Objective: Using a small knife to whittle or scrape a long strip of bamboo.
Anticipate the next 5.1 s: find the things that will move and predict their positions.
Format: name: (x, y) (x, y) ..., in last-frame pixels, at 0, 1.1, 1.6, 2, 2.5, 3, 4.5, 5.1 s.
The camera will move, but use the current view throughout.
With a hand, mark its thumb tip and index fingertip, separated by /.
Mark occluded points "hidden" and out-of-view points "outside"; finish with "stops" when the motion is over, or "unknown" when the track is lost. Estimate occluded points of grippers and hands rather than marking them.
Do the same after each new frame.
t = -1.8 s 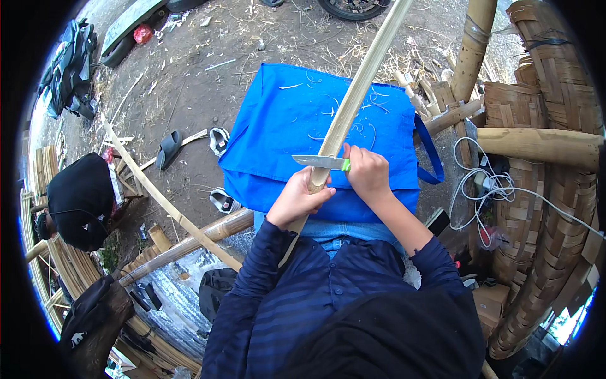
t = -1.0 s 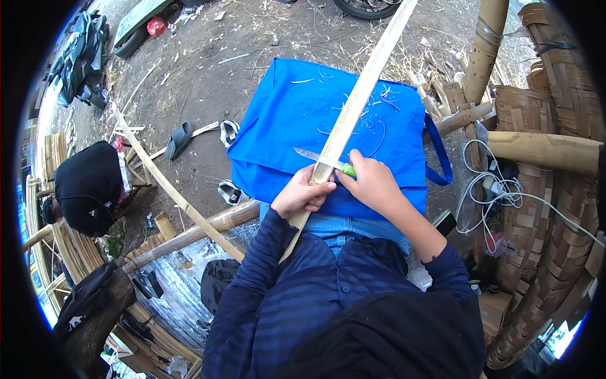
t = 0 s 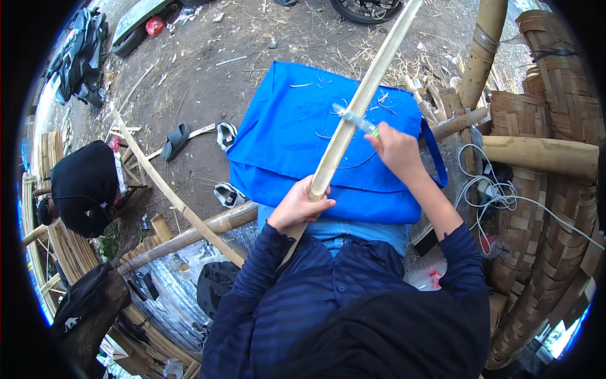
long bamboo strip: (337, 147) (346, 156) (335, 154) (344, 148) stops
small knife with green handle: (363, 124) (437, 62) (370, 132) (400, 93) (395, 90) (384, 89) (405, 87) (403, 84)
left hand: (336, 202)/(328, 192) (292, 245)/(291, 230) (333, 146)/(345, 164) (332, 156)/(334, 174) (330, 155)/(331, 176) (331, 153)/(332, 173) stops
right hand: (366, 140)/(383, 141) (424, 59)/(413, 72) (360, 127)/(371, 148) (393, 109)/(414, 117) (386, 105)/(408, 110) (380, 103)/(400, 107) (428, 86)/(421, 105) (414, 90)/(411, 108)

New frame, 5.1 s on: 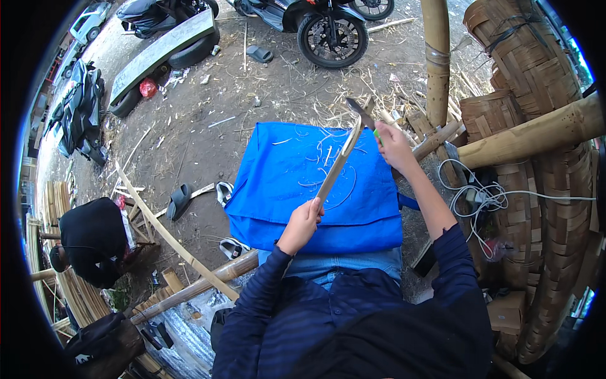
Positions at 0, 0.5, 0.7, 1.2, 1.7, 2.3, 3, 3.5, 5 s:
small knife with green handle: (369, 121) (374, 119) (365, 126) (360, 130) (363, 118) (340, 131) (337, 135) (344, 140) (353, 147)
right hand: (380, 124)/(381, 142) (377, 126)/(378, 143) (377, 127)/(375, 145) (365, 136)/(367, 152) (367, 128)/(364, 139) (356, 125)/(359, 141) (352, 131)/(352, 145) (353, 140)/(354, 156) (371, 142)/(383, 139)

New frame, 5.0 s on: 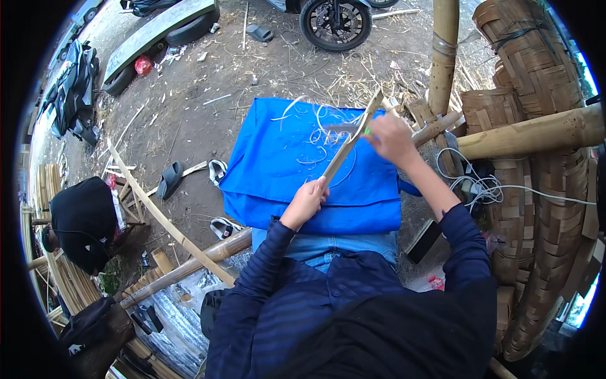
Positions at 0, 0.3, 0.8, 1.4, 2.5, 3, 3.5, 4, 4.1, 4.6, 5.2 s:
long bamboo strip: (331, 171) (333, 171) (334, 172) (327, 166) (304, 216) (309, 211) (308, 175) (322, 184) (328, 184) (339, 177) (347, 162)
small knife with green handle: (352, 129) (368, 116) (371, 116) (397, 94) (415, 65) (380, 12) (398, 87) (382, 119) (397, 110) (432, 71) (347, 173)
left hand: (323, 176)/(325, 196) (324, 176)/(327, 195) (325, 175)/(328, 195) (319, 173)/(324, 191) (333, 154)/(340, 178) (335, 155)/(341, 179) (309, 155)/(325, 174) (301, 193)/(315, 197) (295, 208)/(309, 208) (308, 224)/(321, 220) (320, 189)/(325, 206)
right hand: (371, 124)/(383, 122) (370, 127)/(381, 123) (369, 128)/(381, 127) (397, 111)/(402, 115) (399, 66)/(399, 69) (369, 20)/(367, 26) (381, 100)/(374, 99) (364, 130)/(356, 132) (377, 120)/(370, 122) (417, 76)/(412, 78) (352, 182)/(364, 184)

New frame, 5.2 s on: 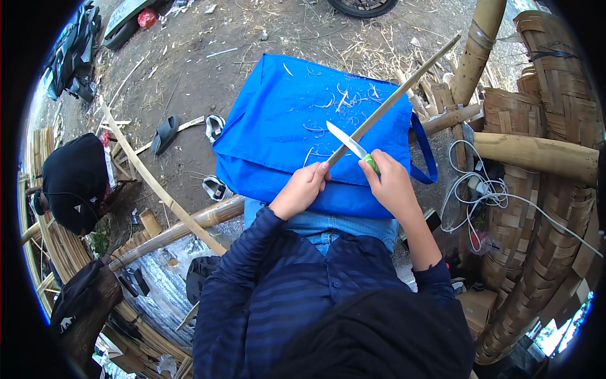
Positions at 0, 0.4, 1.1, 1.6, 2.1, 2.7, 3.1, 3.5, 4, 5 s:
long bamboo strip: (358, 135) (357, 142) (342, 136) (330, 138) (324, 140) (326, 138) (338, 133) (334, 132) (333, 131) hidden
small knife with green handle: (357, 149) (352, 155) (342, 154) (356, 122) (334, 136) (351, 117) (414, 70) (329, 147) (353, 108) (399, 65)
left hand: (325, 162)/(327, 180) (328, 165)/(327, 181) (317, 153)/(321, 179) (311, 149)/(317, 176) (309, 146)/(316, 170) (311, 146)/(318, 171) stops
right hand: (362, 160)/(374, 163) (356, 162)/(372, 169) (347, 158)/(364, 162) (358, 131)/(375, 139) (338, 143)/(356, 144) (351, 129)/(369, 132) (412, 81)/(422, 93) (333, 156)/(352, 156) (357, 117)/(375, 119) (399, 74)/(411, 82)

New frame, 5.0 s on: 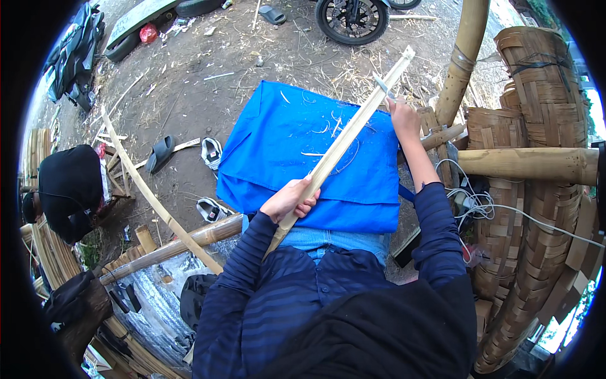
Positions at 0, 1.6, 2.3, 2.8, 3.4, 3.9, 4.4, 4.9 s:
small knife with green handle: (386, 91) (331, 186) (328, 161) (324, 168) (345, 138) (349, 133) (314, 174) (319, 167)
right hand: (387, 100)/(397, 106) (341, 191)/(348, 202) (332, 170)/(347, 173) (328, 178)/(344, 180) (349, 150)/(361, 157) (349, 146)/(363, 152) (319, 184)/(334, 184) (326, 171)/(342, 174)

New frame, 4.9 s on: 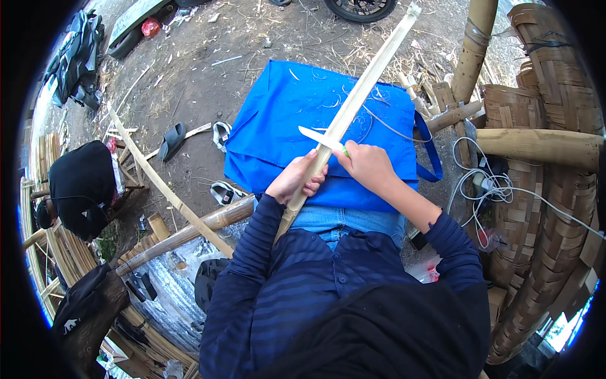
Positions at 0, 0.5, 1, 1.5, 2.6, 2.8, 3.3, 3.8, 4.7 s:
long bamboo strip: (335, 133) (337, 132) (340, 129) (338, 127) (343, 124) (342, 126) (341, 135) (352, 143) (341, 129)
small knife with green handle: (332, 144) (356, 120) (373, 92) (364, 96) (376, 85) (380, 79) (380, 93) (420, 67) (332, 141)
right hand: (340, 148)/(357, 151) (363, 127)/(380, 132) (371, 104)/(387, 112) (367, 110)/(381, 116) (381, 95)/(395, 103) (384, 87)/(396, 100) (364, 101)/(368, 115) (410, 70)/(409, 89) (338, 150)/(356, 152)

